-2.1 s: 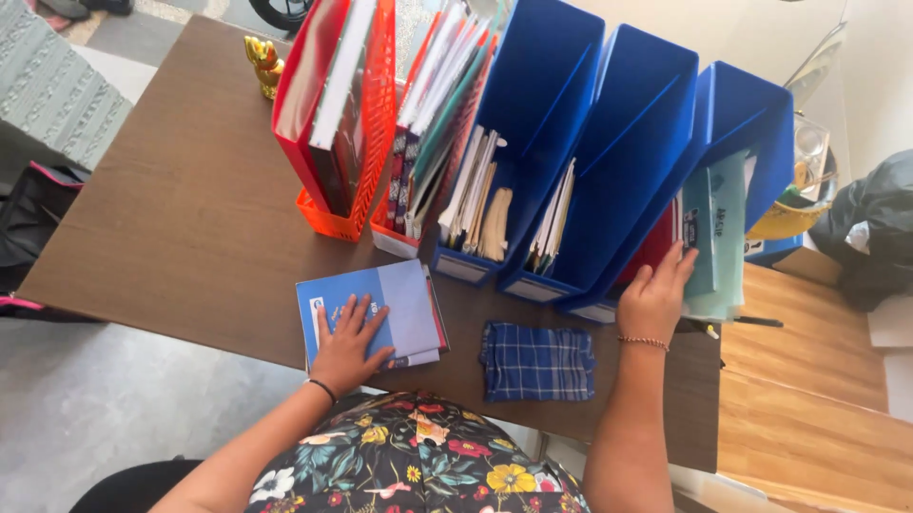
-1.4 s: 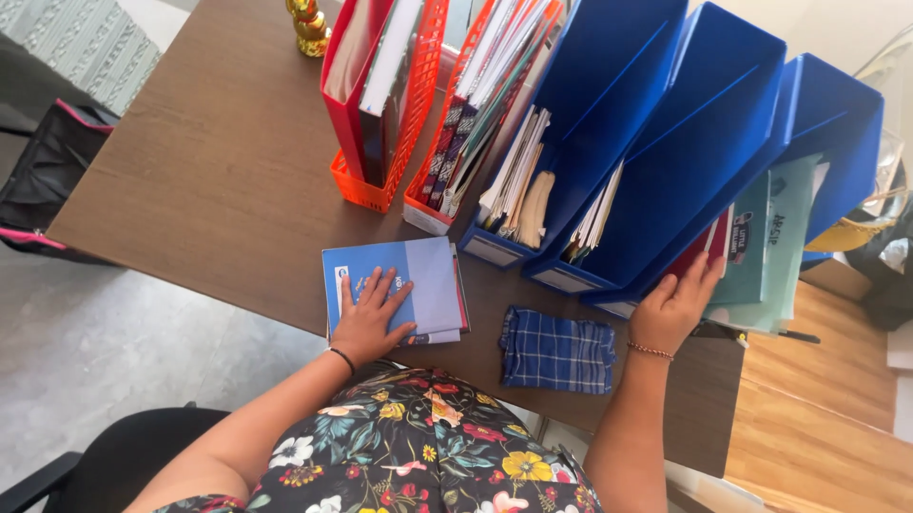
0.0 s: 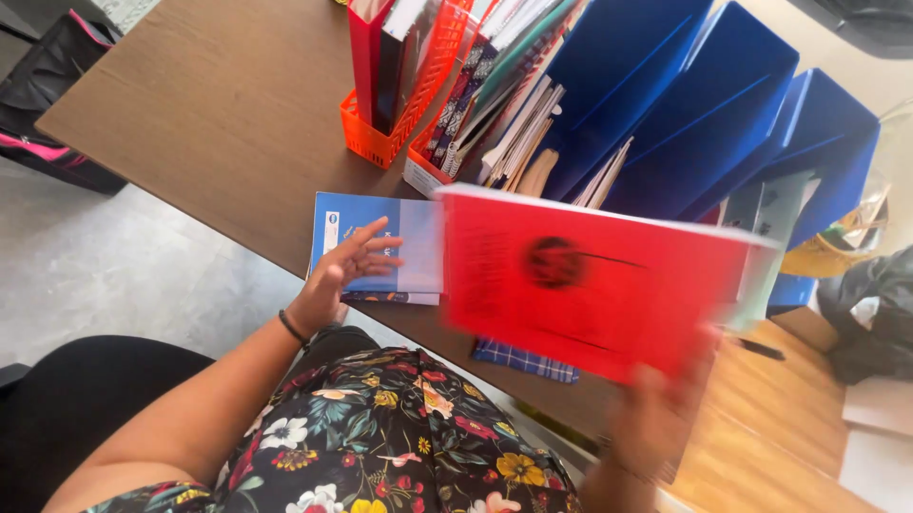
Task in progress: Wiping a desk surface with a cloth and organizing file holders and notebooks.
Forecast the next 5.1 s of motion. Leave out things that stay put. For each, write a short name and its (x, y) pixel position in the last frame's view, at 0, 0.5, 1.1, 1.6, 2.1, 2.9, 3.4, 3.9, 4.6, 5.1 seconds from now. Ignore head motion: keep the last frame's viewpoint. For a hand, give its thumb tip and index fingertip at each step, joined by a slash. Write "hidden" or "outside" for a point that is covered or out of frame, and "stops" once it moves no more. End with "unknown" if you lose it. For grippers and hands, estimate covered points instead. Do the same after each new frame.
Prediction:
blue plaid cloth: (525, 361) (525, 361) (525, 361) (525, 361) (525, 361) (525, 361) (525, 361) (525, 361) (525, 361) (536, 334)
red 7A notebook: (592, 285) (399, 248) (388, 254) (388, 254) (388, 254) (388, 254) (388, 254) (388, 254) hidden hidden
blue notebook with striped edges: (528, 140) (528, 140) (528, 140) (544, 136) (557, 140) (558, 139) (568, 117) (553, 296) (377, 240) (378, 235)
space travel notebook: hidden hidden hidden hidden hidden hidden hidden (583, 210) (372, 293) (386, 292)
left hand: (332, 268)/(386, 224) (344, 232)/(339, 222) (332, 283)/(353, 239) (332, 284)/(355, 238) (331, 283)/(353, 238) (331, 284)/(352, 239) (330, 280)/(351, 237) (301, 265)/(321, 205) (326, 271)/(335, 217) (329, 259)/(340, 215)
right hand: (649, 368)/(707, 340) (442, 287)/(469, 249) (501, 193)/(516, 178) (527, 177)/(539, 158) (539, 174)/(547, 171) (527, 175)/(542, 164) (573, 145)/(581, 127) (582, 364)/(614, 355) (438, 264)/(460, 254) (500, 319)/(525, 305)

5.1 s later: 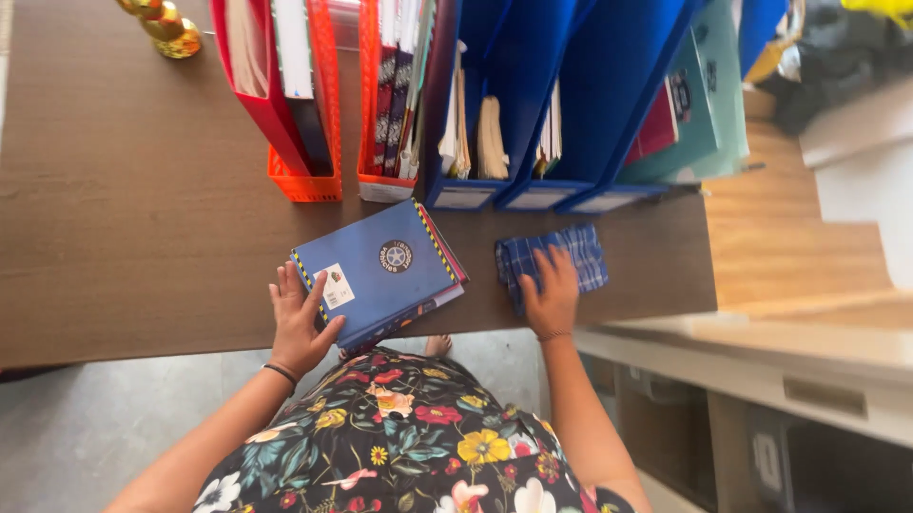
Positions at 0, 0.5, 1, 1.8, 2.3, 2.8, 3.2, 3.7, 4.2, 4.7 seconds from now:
blue plaid cloth: (551, 262) (599, 241) (601, 229) (682, 227) (293, 239) outside (89, 103) (109, 61) (4, 33) (11, 25)
left hand: (347, 317)/(331, 275) (440, 295)/(432, 251) (434, 297)/(428, 252) (437, 300)/(425, 251) (382, 285)/(399, 264) (237, 251)/(227, 216) (260, 141)/(260, 116) (267, 110)/(255, 79) (112, 50)/(97, 39) (117, 58)/(106, 65)
right hand: (521, 275)/(535, 251) (551, 270)/(557, 249) (541, 281)/(542, 250) (660, 252)/(662, 226) (401, 322)/(380, 305) (464, 285)/(480, 261) (460, 289)/(480, 264) (459, 288)/(481, 262) (450, 281)/(478, 258) (432, 254)/(453, 241)

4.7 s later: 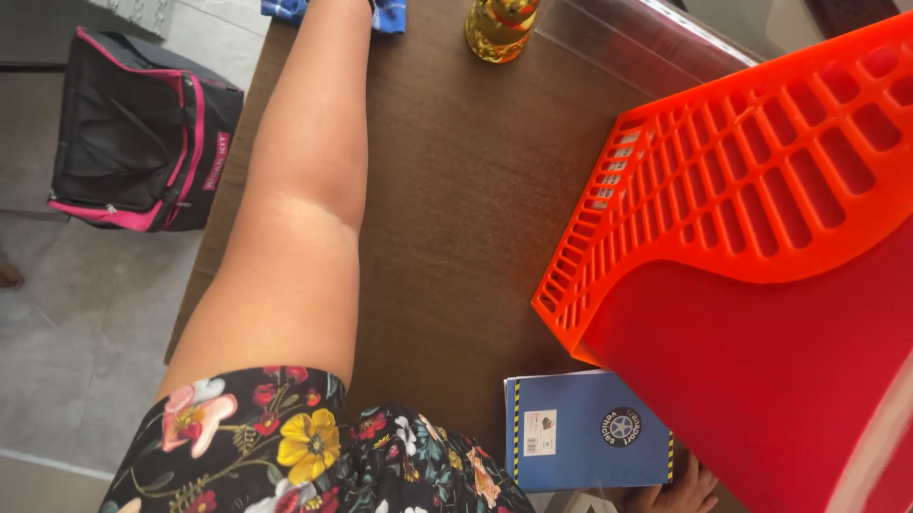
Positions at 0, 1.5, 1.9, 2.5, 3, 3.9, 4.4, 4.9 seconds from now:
blue plaid cloth: (342, 9) hidden (320, 39) (255, 338) (519, 166) (436, 204) (416, 212) (338, 271)
right hand: (665, 458)/(692, 444) (647, 448)/(683, 429) (662, 466)/(696, 450) (659, 476)/(697, 455) stops

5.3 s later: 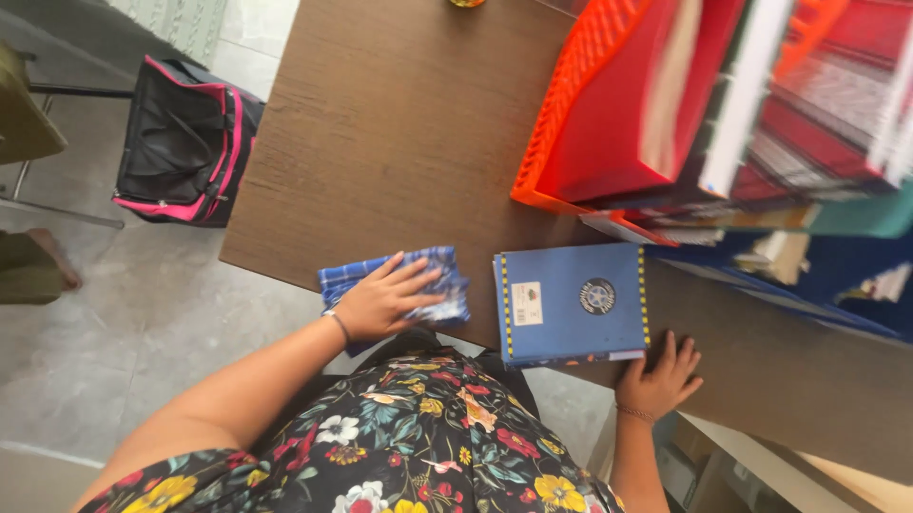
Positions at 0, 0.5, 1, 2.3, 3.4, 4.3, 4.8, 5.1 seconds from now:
blue plaid cloth: (397, 292) (669, 444) (776, 379) outside (777, 396) (784, 402) (820, 417) (820, 417)
left hand: (420, 318)/(443, 296) (635, 417)/(658, 367) (590, 363)/(605, 313) (583, 358)/(598, 308) (579, 361)/(594, 313) stops
right hand: (642, 353)/(670, 336) (635, 436)/(654, 374) (716, 379)/(738, 367) outside (695, 373)/(713, 348) (698, 361)/(718, 337) outside outside

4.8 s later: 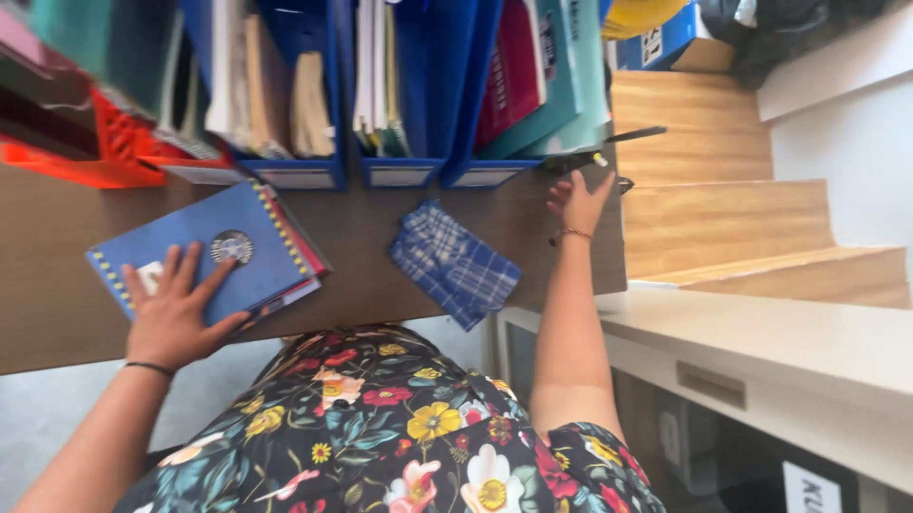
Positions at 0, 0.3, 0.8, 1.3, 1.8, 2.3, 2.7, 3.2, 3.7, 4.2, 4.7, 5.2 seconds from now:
blue plaid cloth: (455, 264) (455, 264) (455, 264) (455, 264) (455, 264) (513, 252) (531, 191) (594, 176) (612, 169) (492, 255) (490, 267) (490, 267)
black pen holder with scissors and pens: (573, 161) (574, 156) (582, 218) (392, 268) (358, 262) (363, 257) (363, 257) (363, 257) (363, 257) (363, 257) (370, 268) (584, 208)
right hand: (575, 178)/(611, 176) (584, 150)/(592, 150) (599, 233)/(601, 231) (411, 286)/(410, 265) (380, 255)/(362, 232) (482, 279)/(483, 248) (528, 152)/(544, 129) (563, 182)/(576, 157) (589, 167)/(603, 145) (458, 263)/(468, 241) (402, 270)/(416, 280) (610, 223)/(612, 230)

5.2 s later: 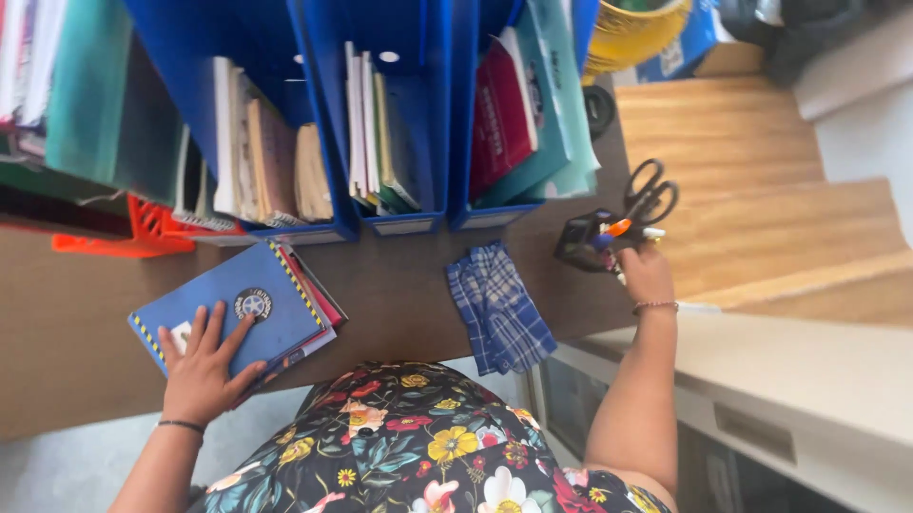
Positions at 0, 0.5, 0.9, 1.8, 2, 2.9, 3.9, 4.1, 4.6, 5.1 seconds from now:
blue plaid cloth: (499, 308) (499, 308) (499, 308) (501, 276) (585, 261) (390, 317) stops
blue notebook with striped edges: (230, 315) (230, 315) (230, 315) (230, 315) (230, 315) (244, 323) (235, 333) (184, 369) (230, 356) (327, 350)
black pen holder with scissors and pens: (595, 241) (600, 170) (596, 187) stops
left hand: (261, 363)/(249, 315) (265, 364)/(251, 313) (266, 362)/(253, 313) (260, 349)/(234, 309) (220, 354)/(182, 323) (170, 334)/(150, 304) (185, 357)/(161, 302) (141, 356)/(133, 331) (183, 347)/(184, 334) (270, 332)/(271, 319)
right hand: (624, 255)/(627, 261) (607, 178)/(612, 191) (631, 206)/(623, 205) (485, 303)/(489, 276) (557, 278)/(576, 251) (301, 352)/(297, 321) (273, 371)/(276, 358) (215, 395)/(202, 379) (255, 387)/(244, 366) (353, 379)/(345, 357)

